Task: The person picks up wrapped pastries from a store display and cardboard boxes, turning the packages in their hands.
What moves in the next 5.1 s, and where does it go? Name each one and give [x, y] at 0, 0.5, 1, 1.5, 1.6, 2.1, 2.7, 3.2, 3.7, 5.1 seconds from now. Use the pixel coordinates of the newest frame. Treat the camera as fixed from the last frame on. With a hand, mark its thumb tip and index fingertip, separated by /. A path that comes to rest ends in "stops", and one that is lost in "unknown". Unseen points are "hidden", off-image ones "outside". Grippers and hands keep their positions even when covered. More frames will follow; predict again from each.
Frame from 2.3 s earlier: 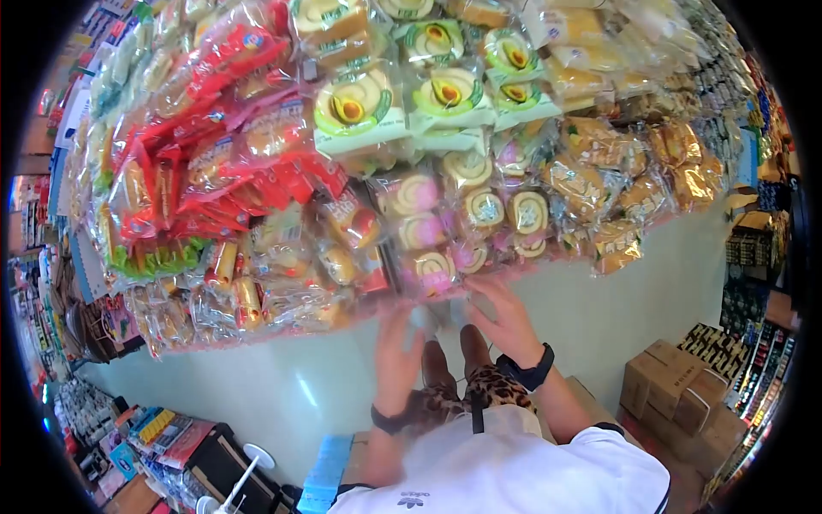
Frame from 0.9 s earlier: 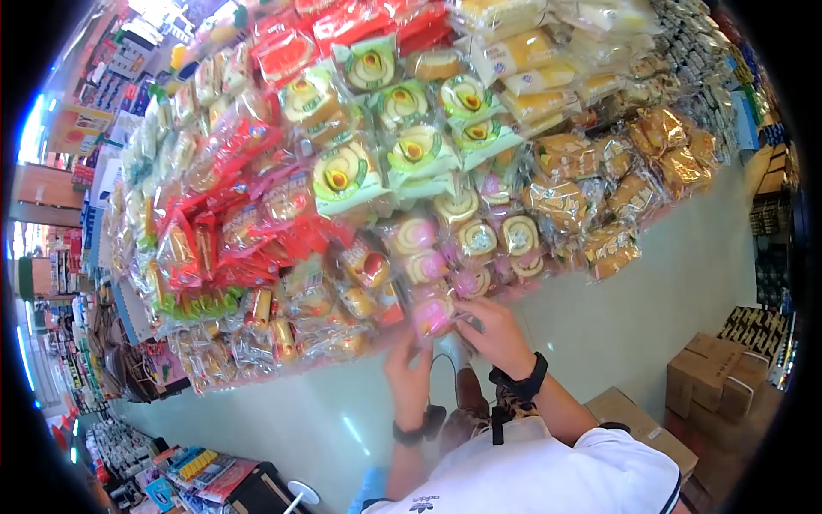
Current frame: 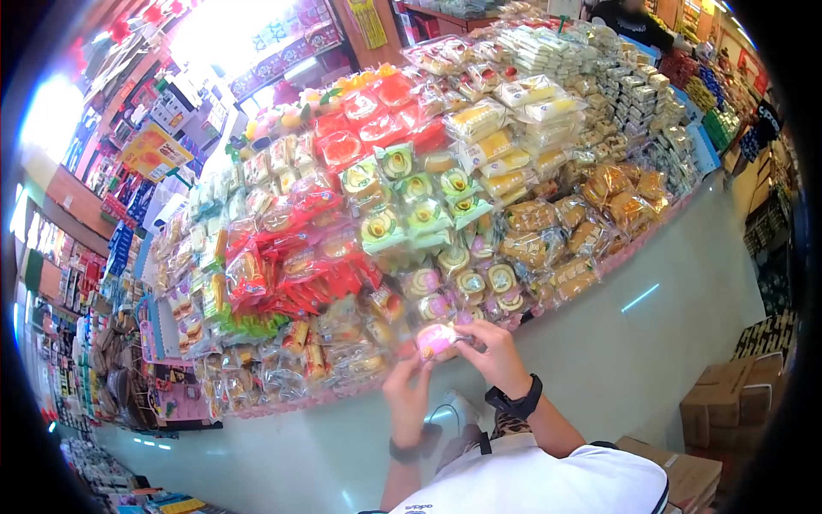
pink-label wrapped swiss roll: [437, 341] [438, 359] [452, 371] [498, 383] [515, 384] [598, 395] [653, 397] [661, 399] [661, 434] outside
left hand: [429, 365]/[420, 355] [425, 384]/[419, 371] [434, 394]/[429, 387] [481, 411]/[476, 401] [497, 412]/[493, 401] [584, 422]/[584, 412] [641, 416]/[642, 410] [645, 407]/[647, 398] [644, 429]/[650, 422] outside
right hand: [458, 343]/[457, 325] [460, 373]/[459, 352] [472, 390]/[476, 376] [524, 401]/[529, 390] [542, 402]/[547, 392] [619, 410]/[624, 401] [664, 415]/[670, 407] [665, 425]/[672, 419] [657, 459]/[662, 457] unknown

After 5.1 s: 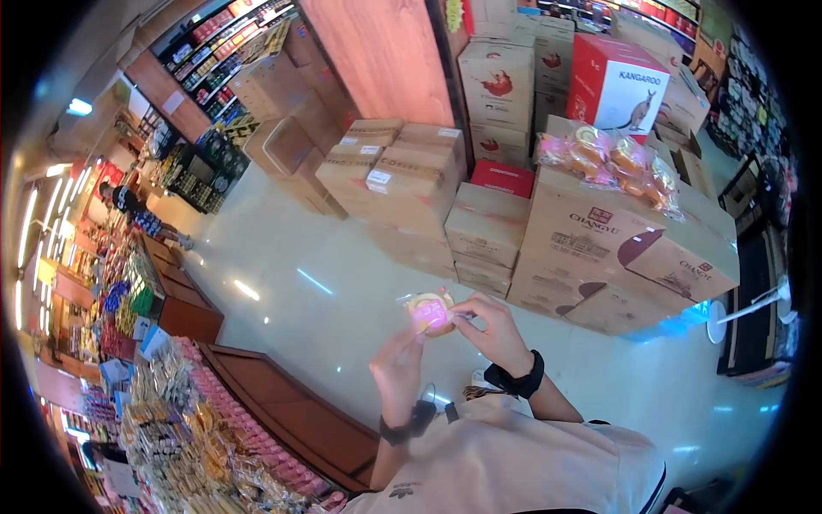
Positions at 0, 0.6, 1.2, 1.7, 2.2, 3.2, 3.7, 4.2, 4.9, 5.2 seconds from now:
pink-label wrapped swiss roll: [430, 314] [488, 296] [453, 289] [452, 296] [507, 293] [595, 256] [607, 243] [612, 171] [604, 129] [607, 126]
left hand: [418, 339]/[413, 328] [469, 318]/[468, 307] [427, 305]/[428, 293] [426, 309]/[429, 296] [477, 301]/[481, 291] [578, 268]/[580, 256] [590, 253]/[592, 243] [590, 177]/[594, 167] [587, 138]/[590, 126] [585, 139]/[590, 124]
right hand: [455, 321]/[454, 312] [512, 310]/[513, 300] [466, 309]/[469, 300] [461, 320]/[465, 313] [516, 319]/[522, 310] [612, 276]/[615, 270] [621, 264]/[625, 259] [625, 196]/[631, 188] [619, 145]/[625, 132] [625, 147]/[635, 133]

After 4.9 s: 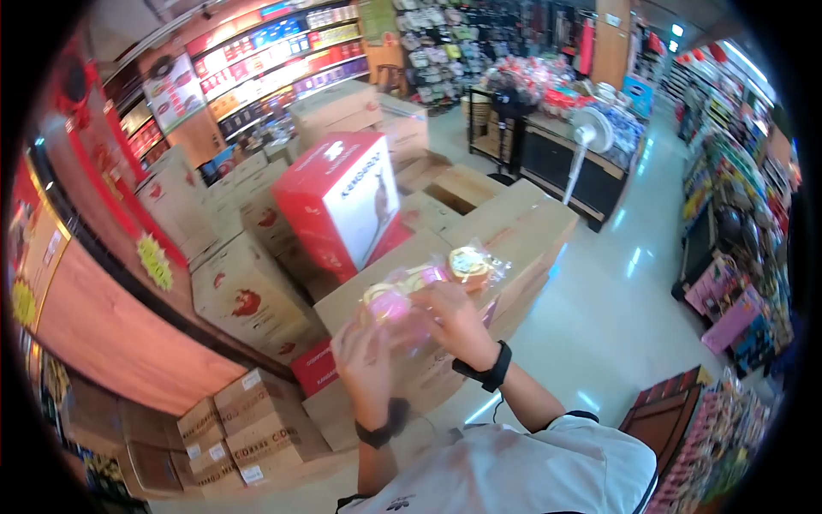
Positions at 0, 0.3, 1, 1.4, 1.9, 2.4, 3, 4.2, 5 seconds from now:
left hand: [381, 335]/[374, 322] [382, 340]/[373, 321] [511, 382]/[512, 368] [574, 352]/[576, 340] [640, 351]/[633, 343] [574, 341]/[584, 338] [556, 367]/[562, 369] [614, 509]/[619, 504] outside
right hand: [419, 313]/[414, 295] [429, 317]/[428, 293] [549, 356]/[552, 335] [545, 443]/[543, 408] [563, 438]/[561, 417] [528, 435]/[530, 418] [486, 437]/[490, 422] outside unknown

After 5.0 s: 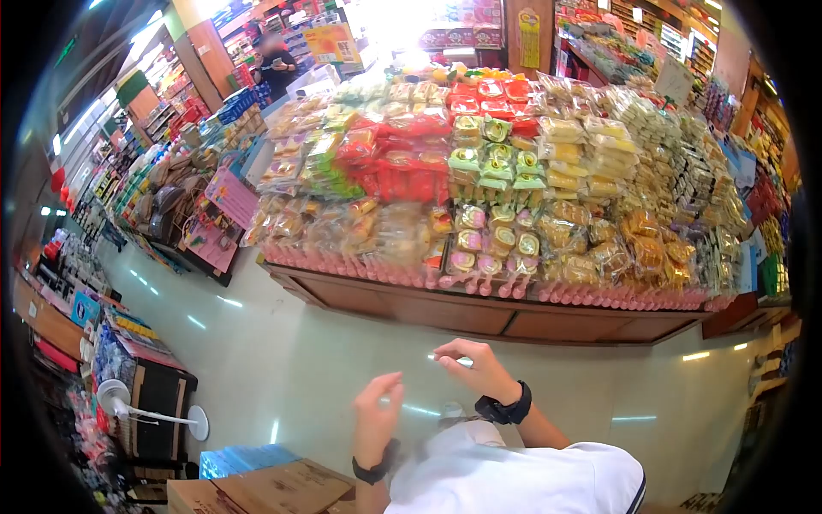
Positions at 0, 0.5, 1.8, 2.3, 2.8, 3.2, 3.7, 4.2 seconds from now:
left hand: [398, 387]/[398, 375] [401, 378]/[405, 367] [333, 369]/[337, 359] [414, 304]/[420, 294] [455, 267]/[456, 260] [460, 244]/[463, 237] [477, 234]/[480, 234] [524, 267]/[525, 251]
right hand: [443, 361]/[437, 352] [449, 371]/[448, 361] [354, 377]/[354, 365] [437, 308]/[437, 299] [478, 269]/[477, 265] [477, 245]/[476, 242] [508, 251]/[510, 249] [530, 258]/[542, 254]

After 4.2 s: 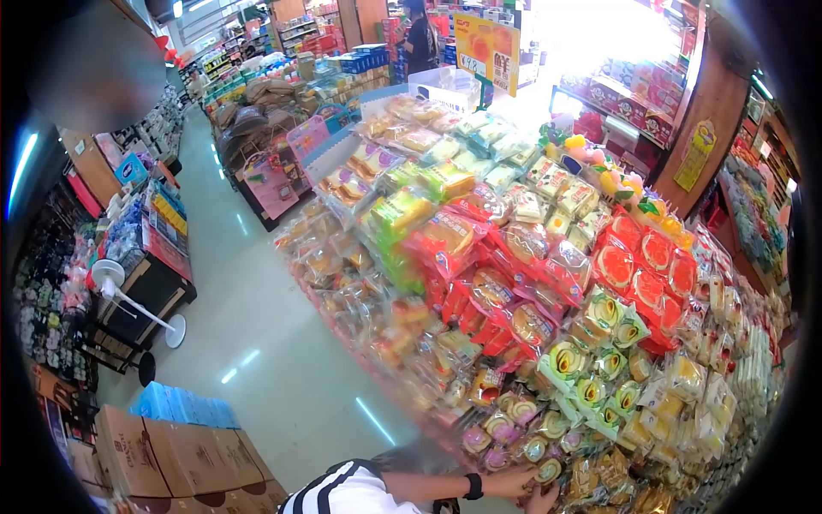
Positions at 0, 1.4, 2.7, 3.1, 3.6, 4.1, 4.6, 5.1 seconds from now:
yellow wrapped swiss roll: [548, 470] [545, 470] [260, 466] [234, 443] [225, 387] [188, 423] [168, 470] [163, 496]
left hand: [524, 489]/[542, 470] [523, 480]/[527, 463] [273, 484]/[253, 457] [239, 459]/[229, 439] [230, 404]/[220, 390] [196, 437]/[180, 427] [176, 483]/[165, 475] [171, 509]/[161, 502]
right hand: [537, 482]/[554, 478] [545, 490]/[559, 476] [278, 491]/[277, 484] [254, 462]/[253, 455] [247, 402]/[243, 390] [213, 427]/[207, 420] [185, 467]/[180, 462] [177, 493]/[172, 489]

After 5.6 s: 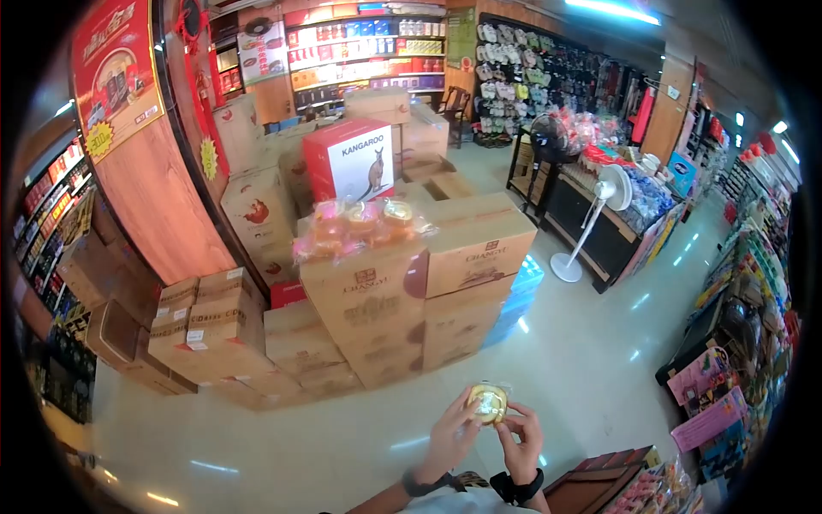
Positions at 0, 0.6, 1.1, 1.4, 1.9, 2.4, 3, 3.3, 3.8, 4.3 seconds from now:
yellow wrapped swiss roll: [487, 402] [490, 360] [447, 316] [415, 266] [366, 195] stops
left hand: [479, 422]/[477, 400] [499, 383]/[490, 352] [451, 337]/[442, 306] [410, 287]/[405, 259] [358, 202]/[355, 189] [363, 208]/[360, 188] [372, 214]/[365, 183] [349, 230]/[334, 196] [360, 227]/[357, 201] [363, 224]/[359, 198]
right hand: [497, 427]/[504, 420] [507, 378]/[512, 368] [462, 332]/[466, 322] [427, 284]/[432, 278] [377, 200]/[381, 197] [392, 202]/[396, 191] [411, 217]/[414, 203] [408, 233]/[414, 210] [413, 225]/[411, 209] [415, 211]/[412, 201]

